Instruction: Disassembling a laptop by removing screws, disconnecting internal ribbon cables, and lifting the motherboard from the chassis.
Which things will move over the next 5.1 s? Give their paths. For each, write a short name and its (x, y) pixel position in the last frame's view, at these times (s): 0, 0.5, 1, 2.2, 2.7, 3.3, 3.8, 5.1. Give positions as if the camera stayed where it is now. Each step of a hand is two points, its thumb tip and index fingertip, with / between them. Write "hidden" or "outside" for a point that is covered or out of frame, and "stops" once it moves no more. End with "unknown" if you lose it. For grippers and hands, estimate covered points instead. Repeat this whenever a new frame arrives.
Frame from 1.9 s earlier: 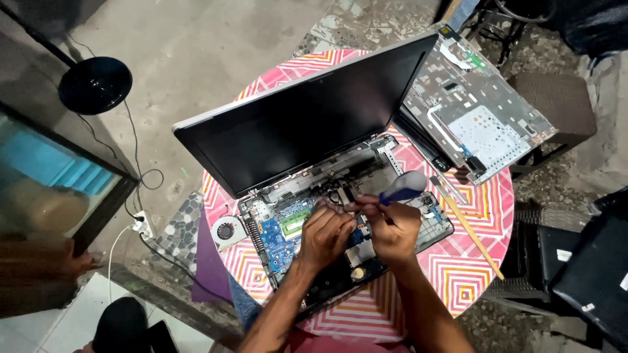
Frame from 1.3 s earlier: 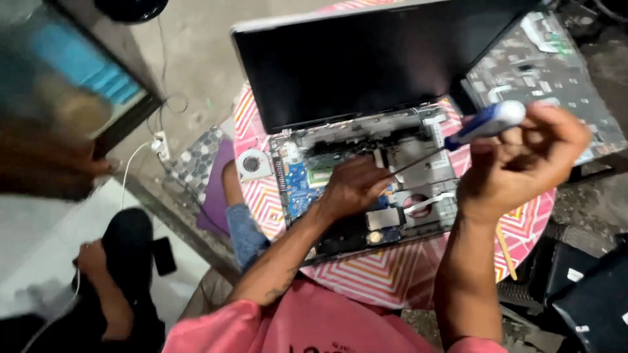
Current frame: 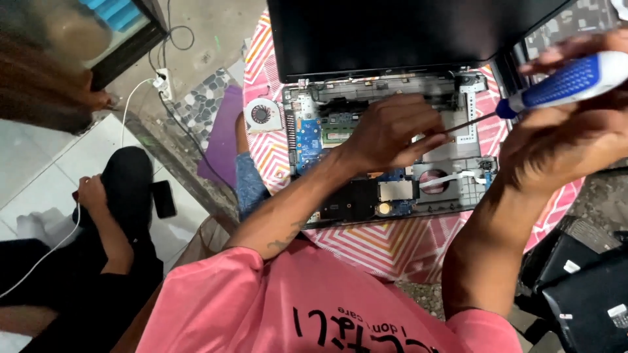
blue and white screwdriver: (525, 101) (515, 96) (513, 110) (529, 132) (509, 135) (499, 141) (475, 151) (498, 154)
left hand: (448, 138)/(432, 135) (440, 138)/(439, 130) (438, 149)/(431, 143) (400, 177)/(415, 168) (397, 175)/(408, 169) (396, 175)/(409, 169) (400, 174)/(409, 167) (484, 167)/(497, 141)
right hand: (617, 96)/(613, 37) (575, 71)/(604, 45) (618, 93)/(598, 65) (574, 124)/(598, 92) (535, 123)/(568, 93) (522, 119)/(566, 103) (531, 129)/(558, 121) (569, 163)/(553, 145)

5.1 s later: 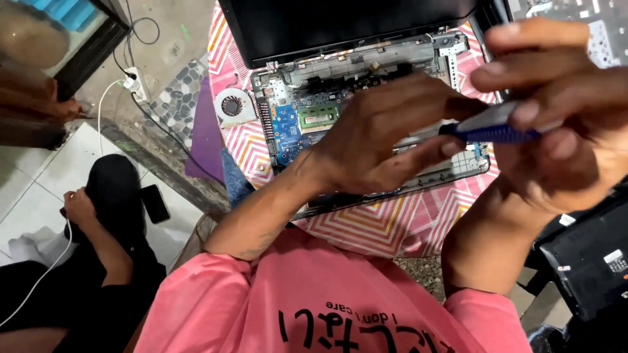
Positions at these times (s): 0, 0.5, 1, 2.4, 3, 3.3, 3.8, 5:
blue and white screwdriver: (473, 129) (468, 145) (466, 145) (458, 142) (460, 137) (457, 144) (468, 134) (469, 155)
left hand: (458, 146)/(472, 113) (454, 163)/(460, 135) (472, 162)/(452, 138) (474, 176)/(440, 131) (449, 155)/(452, 130) (467, 157)/(434, 138) (466, 162)/(461, 119) (396, 115)/(397, 106)
right hand: (553, 135)/(534, 113) (520, 165)/(535, 126) (561, 199)/(550, 124) (503, 152)/(514, 106) (544, 145)/(553, 99) (486, 165)/(521, 110) (520, 148)/(547, 90) (545, 181)/(563, 129)

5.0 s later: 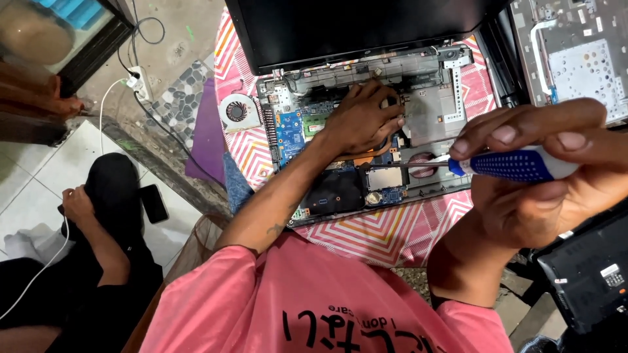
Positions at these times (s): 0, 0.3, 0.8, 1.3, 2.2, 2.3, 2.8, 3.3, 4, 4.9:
blue and white screwdriver: (477, 165) (469, 167) (462, 173) (543, 181) (534, 192) (525, 185) (455, 176) (444, 142) (479, 147) (478, 179)
left hand: (400, 121)/(400, 112) (396, 115)/(401, 105) (396, 108)/(401, 102) (390, 185)/(422, 159) (404, 172)/(407, 169) (406, 171)/(407, 168) (450, 189)/(454, 167) (441, 167)/(453, 137) (483, 171)/(489, 136) (485, 194)/(476, 166)
right hand: (552, 193)/(571, 143) (542, 194)/(560, 141) (521, 209)/(555, 155) (572, 163)/(572, 164) (541, 202)/outside (535, 199)/(596, 182) (486, 192)/(465, 166) (383, 330)/(367, 330) (377, 302)/(391, 307) (595, 218)/(599, 249)

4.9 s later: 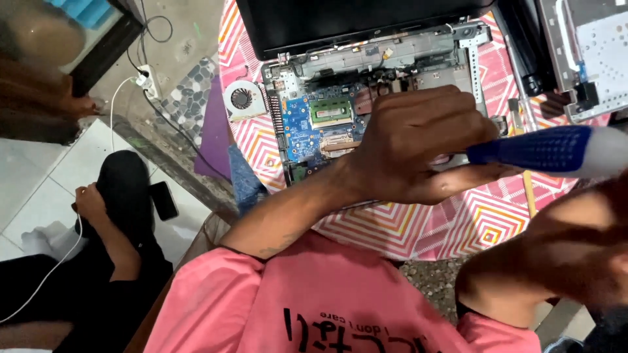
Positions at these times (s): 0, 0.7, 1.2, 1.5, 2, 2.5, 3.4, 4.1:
blue and white screwdriver: (496, 152) (506, 132) (475, 149) (502, 141) (502, 140) (499, 144) (481, 133) (480, 127)
left hand: (504, 169)/(494, 138) (522, 142)/(492, 123) (485, 147)/(478, 123) (499, 162)/(502, 130) (500, 157)/(505, 129) (497, 159)/(484, 134) (383, 101)/(409, 91) (382, 94)/(408, 83)
right hand: (619, 199)/(625, 230) outside/(616, 84) (509, 154)/(589, 106) (613, 156)/(598, 98) (614, 175)/(608, 128) (626, 145)/(588, 104) (539, 150)/(609, 88) (543, 120)/(603, 79)

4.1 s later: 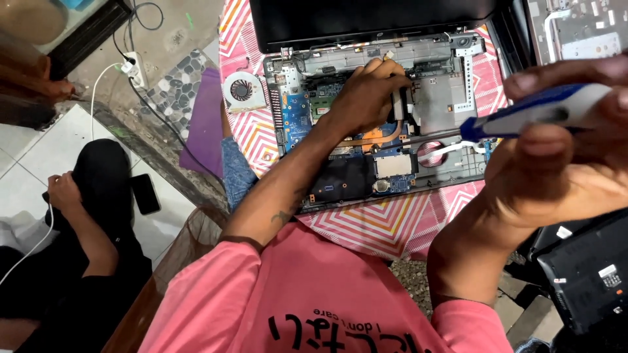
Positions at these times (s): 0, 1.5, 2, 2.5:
blue and white screwdriver: (487, 126) (510, 115) (492, 126) hidden
left hand: (381, 97)/(407, 87) (419, 150)/(417, 143) (416, 149)/(419, 143) (415, 156)/(421, 147)
right hand: (547, 123)/(606, 84) (580, 102)/(603, 86) (597, 98)/(597, 89) (617, 161)/(599, 180)

